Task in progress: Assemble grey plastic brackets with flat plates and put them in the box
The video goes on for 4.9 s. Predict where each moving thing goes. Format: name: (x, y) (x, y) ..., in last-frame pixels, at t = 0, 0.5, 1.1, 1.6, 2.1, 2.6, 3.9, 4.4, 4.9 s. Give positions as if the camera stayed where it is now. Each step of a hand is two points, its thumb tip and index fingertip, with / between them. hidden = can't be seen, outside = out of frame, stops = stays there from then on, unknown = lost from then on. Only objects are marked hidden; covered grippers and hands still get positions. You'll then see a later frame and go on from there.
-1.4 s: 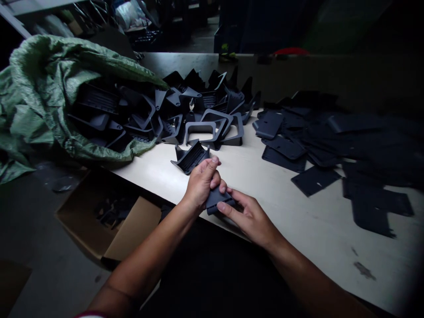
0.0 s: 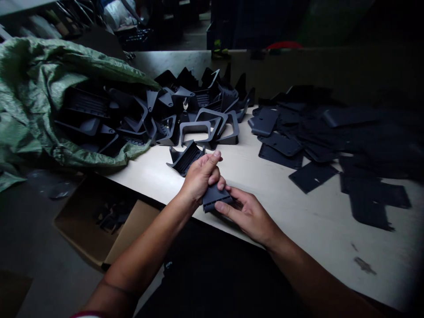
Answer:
grey plastic bracket with flat plate: (216, 198) (217, 200) (218, 200) (216, 198) (216, 190) (218, 189) (213, 186) stops
left hand: (224, 147)/(221, 161) (223, 146)/(222, 160) (222, 148)/(221, 161) (217, 147)/(216, 162) (195, 148)/(201, 154) (197, 165)/(220, 165) unknown
right hand: (214, 201)/(210, 192) (216, 206)/(213, 196) (216, 202)/(214, 192) (213, 195)/(210, 189) (207, 207)/(224, 173) (208, 205)/(222, 169) (212, 209)/(228, 170) (208, 205)/(221, 170) (210, 204)/(222, 169)

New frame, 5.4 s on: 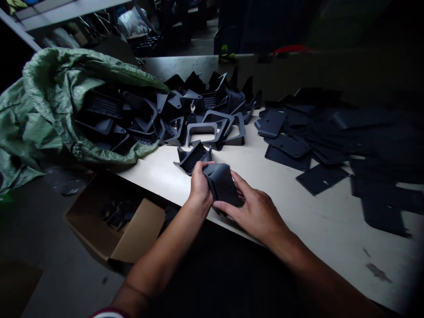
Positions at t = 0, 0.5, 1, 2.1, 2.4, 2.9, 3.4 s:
grey plastic bracket with flat plate: (221, 183) (221, 183) (221, 187) (222, 187) (223, 185) (223, 190) (221, 194)
left hand: (208, 162)/(213, 162) (206, 162)/(212, 162) (208, 164)/(213, 164) (213, 163)/(216, 164) (217, 162)/(221, 164) (219, 167)/(226, 170) (220, 169)/(229, 177)
right hand: (217, 202)/(229, 169) (217, 202)/(230, 170) (215, 204)/(230, 172) (225, 188)/(230, 173) (227, 182)/(226, 176) (225, 194)/(223, 185) (227, 204)/(219, 195)

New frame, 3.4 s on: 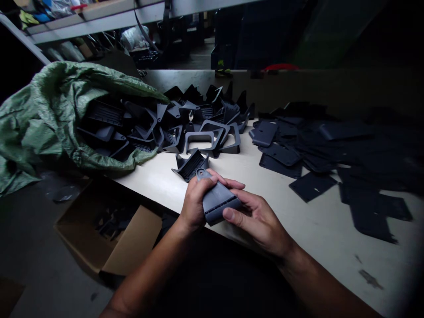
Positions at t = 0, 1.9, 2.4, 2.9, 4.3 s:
grey plastic bracket with flat plate: (217, 200) hidden hidden (155, 208) (175, 206)
thin metal hand tool: hidden hidden hidden outside (208, 223)
right hand: (223, 210)/(216, 201) outside outside outside (201, 224)/(205, 235)

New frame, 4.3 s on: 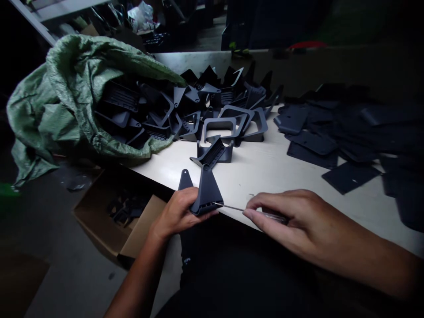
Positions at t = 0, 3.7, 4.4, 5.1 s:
grey plastic bracket with flat plate: (205, 194) (171, 193) (240, 204) (268, 206)
left hand: (216, 215)/(210, 210) (177, 205)/(180, 200) (199, 163)/(229, 172) (264, 151)/(259, 167)
right hand: (248, 213)/(250, 224) (202, 64)/(201, 58) (250, 220)/(243, 208) (271, 219)/(261, 196)

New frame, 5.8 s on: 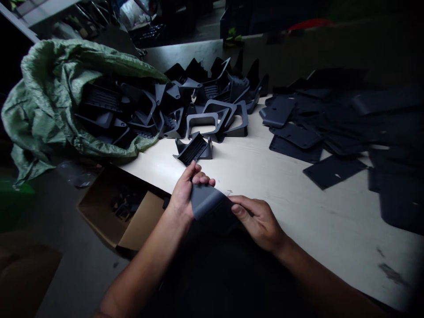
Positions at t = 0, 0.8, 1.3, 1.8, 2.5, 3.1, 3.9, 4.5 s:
grey plastic bracket with flat plate: (212, 208) (230, 206) (216, 196) (245, 235) (259, 286) (230, 246) (211, 229) (228, 225)
left hand: (195, 160)/(197, 168) (200, 180)/(205, 189) (195, 192)/(200, 195) (224, 232)/(224, 232) (258, 251)/(254, 243) (224, 219)/(222, 211) (207, 199)/(204, 194) (204, 188)/(211, 192)
right hand: (231, 207)/(222, 202) (227, 188)/(241, 206) (254, 179)/(251, 187) (253, 248)/(236, 230) outside/(253, 286) (247, 256)/(226, 240) (227, 245)/(214, 226) (238, 219)/(230, 222)

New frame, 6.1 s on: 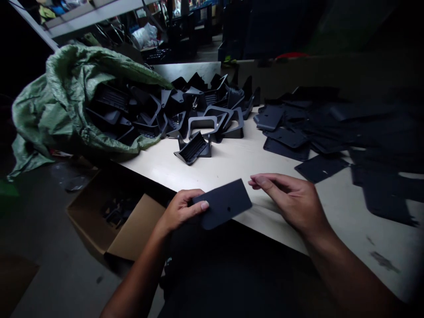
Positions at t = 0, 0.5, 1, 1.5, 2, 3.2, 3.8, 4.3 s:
grey plastic bracket with flat plate: (223, 204) (241, 204) (225, 206) (217, 201) (223, 207) (222, 193) (229, 200) (231, 196)
left hand: (208, 203)/(204, 209) (217, 218)/(226, 202) (219, 183)/(225, 185) (209, 179)/(213, 180) (201, 176)/(205, 186) (205, 195)/(205, 198) (218, 203)/(217, 187) (207, 181)/(220, 185)
right hand: (253, 178)/(250, 181) (245, 199)/(233, 198) (232, 216)/(223, 210) (230, 211)/(223, 203) (234, 196)/(224, 201) (239, 190)/(235, 204) (234, 193)/(228, 199) (235, 200)/(227, 195)

